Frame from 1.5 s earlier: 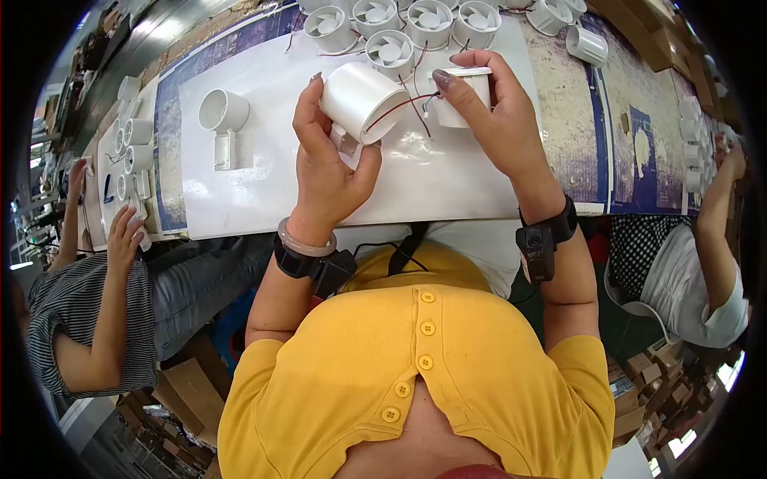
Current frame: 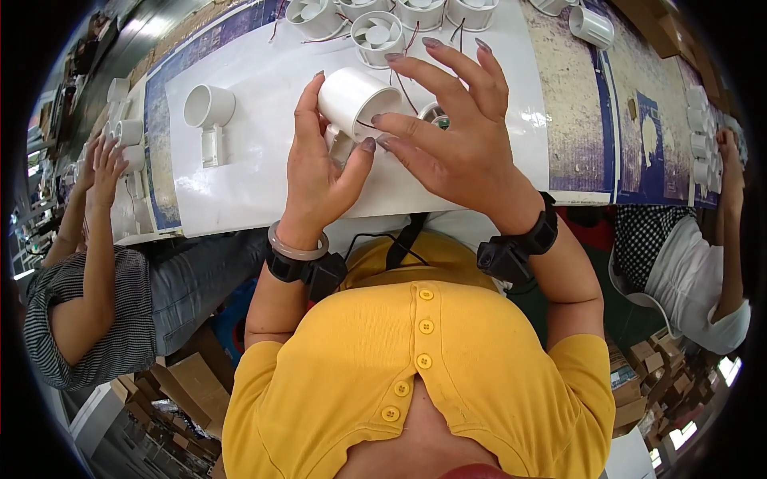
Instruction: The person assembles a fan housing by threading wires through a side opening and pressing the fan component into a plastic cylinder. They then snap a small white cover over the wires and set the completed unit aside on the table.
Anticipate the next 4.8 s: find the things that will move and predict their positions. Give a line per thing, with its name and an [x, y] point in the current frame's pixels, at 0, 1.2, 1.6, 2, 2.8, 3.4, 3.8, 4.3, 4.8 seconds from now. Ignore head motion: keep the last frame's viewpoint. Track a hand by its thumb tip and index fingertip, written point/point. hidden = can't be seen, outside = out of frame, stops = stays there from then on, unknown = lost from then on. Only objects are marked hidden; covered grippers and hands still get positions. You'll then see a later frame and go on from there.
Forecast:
white plastic fan housing with handle: [357, 103] [352, 104] [370, 102] [364, 99] [378, 102] [377, 101] [393, 88] [388, 93] [382, 92]
left hand: [364, 142]/[321, 76] [352, 150]/[311, 74] [361, 138]/[333, 79] [363, 135]/[332, 81] [370, 136]/[342, 75] [373, 130]/[354, 71] [392, 117]/[377, 58] [383, 127]/[365, 70] [377, 125]/[357, 67]
right hand: [404, 138]/[388, 122] [412, 121]/[401, 117] [414, 128]/[404, 120] [398, 147]/[391, 148] [406, 123]/[403, 117] [402, 121]/[394, 114] [399, 103]/[445, 124] [413, 125]/[400, 113] [405, 130]/[396, 116]

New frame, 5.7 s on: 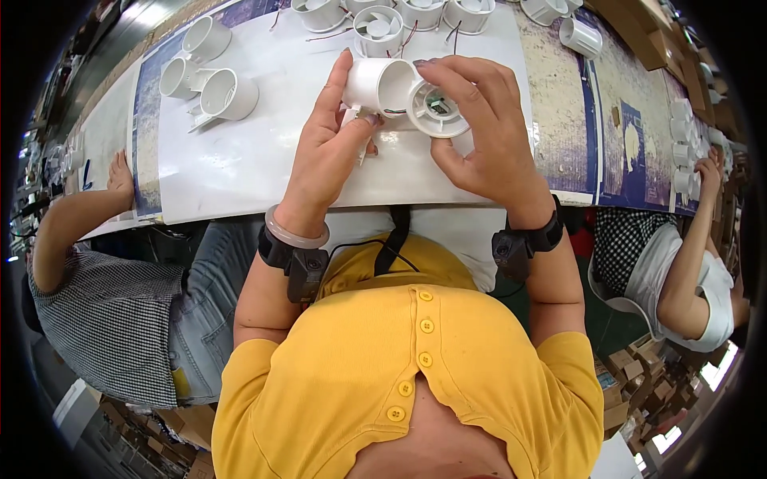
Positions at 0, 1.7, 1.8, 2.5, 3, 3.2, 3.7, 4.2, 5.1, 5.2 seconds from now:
white plastic fan housing with handle: [379, 87] [383, 102] [383, 102] [378, 107] [382, 105] [381, 104] [380, 113] [388, 115] stops
white fan component with wires: [439, 108] [410, 83] [408, 81] [404, 87] [410, 81] [408, 82] [406, 95] stops
left hand: [373, 119]/[347, 55] [371, 121]/[372, 114] [373, 122]/[373, 115] [372, 131]/[373, 125] [381, 119]/[380, 115] [381, 122]/[381, 118] [374, 131]/[374, 119] [352, 45]/[343, 38] [353, 38]/[335, 25] [352, 38]/[338, 27]
right hand: [455, 123]/[428, 68] [408, 108]/[385, 53] [408, 106]/[382, 53] [412, 106]/[375, 65] [407, 102]/[381, 61] [406, 102]/[380, 67] [415, 117]/[386, 73] [358, 222]/[309, 197] [318, 239]/[298, 202] [317, 240]/[292, 203]

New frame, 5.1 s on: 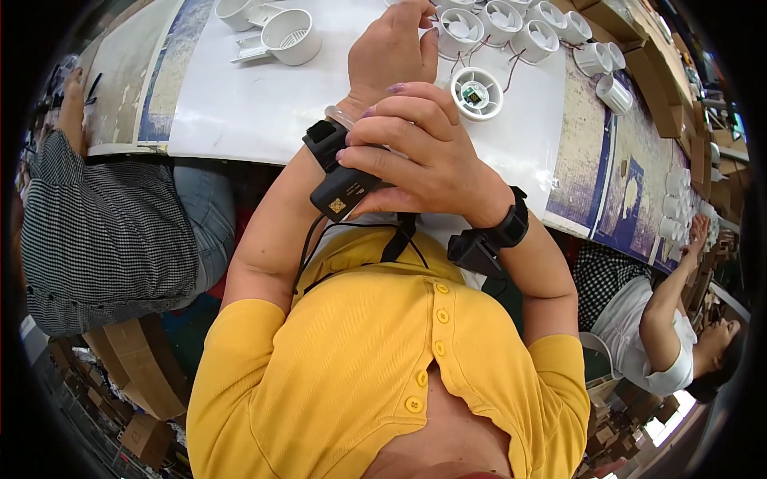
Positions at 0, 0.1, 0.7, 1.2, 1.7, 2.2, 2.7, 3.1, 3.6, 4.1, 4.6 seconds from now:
white plastic fan housing with handle: [473, 105] [473, 105] [473, 105] [481, 115] [476, 95] [467, 98] [470, 101] [463, 109] [458, 113] [441, 97] [444, 98]
white fan component with wires: [477, 93] [477, 93] [477, 93] [487, 102] [485, 85] [477, 87] [479, 90] [469, 83] [456, 86] [445, 66] [447, 68]
left hand: [435, 28]/[423, 10] [432, 28]/[422, 13] [389, 6]/outside [431, 65]/[427, 51] [454, 121]/[446, 105] [443, 117]/[446, 109] [436, 106]/[440, 99] [436, 50]/[472, 81] [434, 51]/[464, 78] [416, 42]/[442, 48] [426, 48]/[436, 42]
right hand: [353, 203]/[350, 158] [351, 204]/[344, 157] [413, 137]/[433, 78] [488, 129]/[472, 85] [479, 115]/[476, 70] [479, 111]/[470, 64] [482, 114]/[475, 67] [487, 99]/[458, 66] [468, 87]/[438, 64] [482, 98]/[478, 83] [466, 105]/[471, 104]

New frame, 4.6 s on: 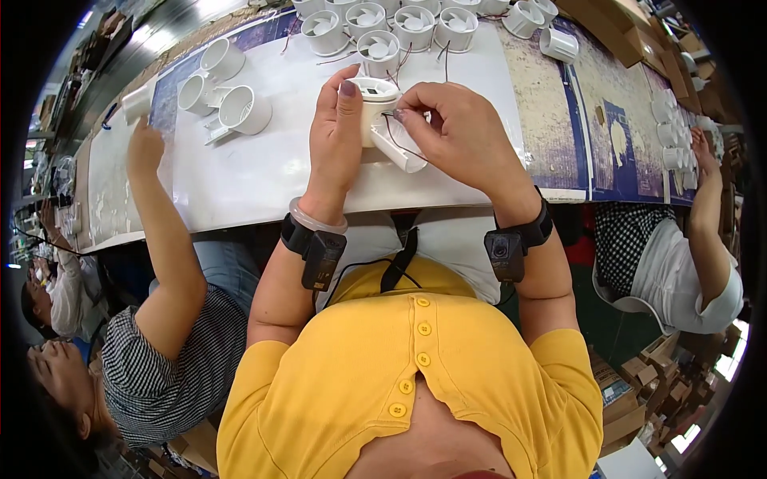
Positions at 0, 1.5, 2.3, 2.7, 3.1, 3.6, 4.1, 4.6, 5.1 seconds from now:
white plastic fan housing with handle: [379, 120] [395, 130] [383, 125] [387, 128] [389, 139] [384, 135] [393, 125] [401, 136] [399, 141]
white fan component with wires: [376, 91] [394, 101] [382, 98] [388, 100] hidden hidden hidden hidden hidden
left hand: [348, 82]/[364, 70] [422, 170]/[406, 109] [402, 147]/[405, 106] [401, 151]/[403, 108] [400, 156]/[395, 104] [405, 163]/[384, 103] [420, 156]/[362, 74] [429, 162]/[377, 82] [431, 166]/[382, 84]
right hand: [403, 118]/[410, 115] [408, 83]/[406, 104] [411, 126]/[418, 124] [414, 125]/[415, 126] [416, 123]/[411, 126] [423, 110]/[409, 85] [408, 103]/[382, 92] [394, 101]/[380, 106] [396, 108]/[384, 111]

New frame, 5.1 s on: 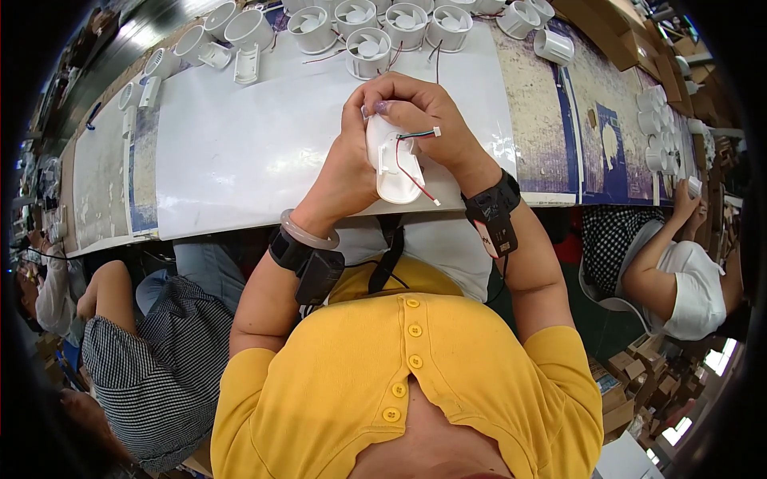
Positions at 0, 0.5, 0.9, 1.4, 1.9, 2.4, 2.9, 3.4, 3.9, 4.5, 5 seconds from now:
white plastic fan housing with handle: [387, 144] [388, 143] [376, 121] [385, 132] [381, 142] [374, 144] [380, 138] [377, 144] [367, 124] [369, 122] [358, 134]
left hand: [420, 169]/[371, 83] [418, 161]/[362, 81] [410, 149]/[361, 84] [417, 155]/[384, 95] [395, 154]/[384, 99] [397, 157]/[379, 101] [404, 156]/[368, 94] [402, 157]/[370, 107] [393, 144]/[346, 90] [386, 137]/[341, 84] [367, 123]/[337, 85]
right hand: [385, 110]/[372, 112] [383, 108]/[371, 112] [399, 102]/[373, 95] [393, 96]/[381, 90] [410, 120]/[385, 108] [387, 130]/[377, 122] [383, 115]/[379, 106] [384, 112]/[378, 103] [401, 90]/[379, 86] [400, 95]/[376, 73] [389, 118]/[376, 96]

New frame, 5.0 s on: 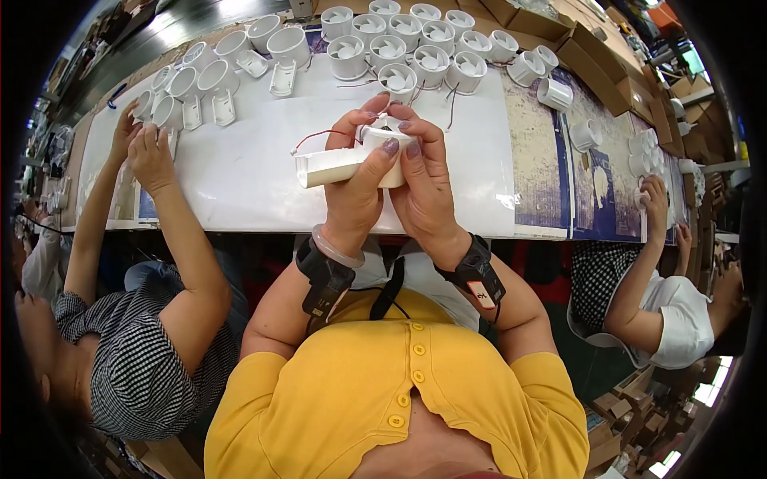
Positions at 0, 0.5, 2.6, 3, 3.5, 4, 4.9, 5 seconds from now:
white plastic fan housing with handle: [381, 156] [387, 141] [388, 145] [429, 125] [407, 131] [431, 155] [445, 157] [446, 158]
left hand: [391, 147]/[368, 110] [347, 118]/[376, 106] [341, 128]/[368, 123] [381, 135]/[352, 96] [431, 159]/[393, 87] [438, 180]/[416, 117] [442, 192]/[417, 123] [438, 193]/[417, 125]
right hand: [410, 145]/[401, 124] [377, 176]/[408, 107] [392, 135]/[399, 112] [467, 109]/[448, 90] [445, 113]/[421, 102] [478, 120]/[441, 116] [500, 122]/[467, 126] [499, 123]/[469, 129]

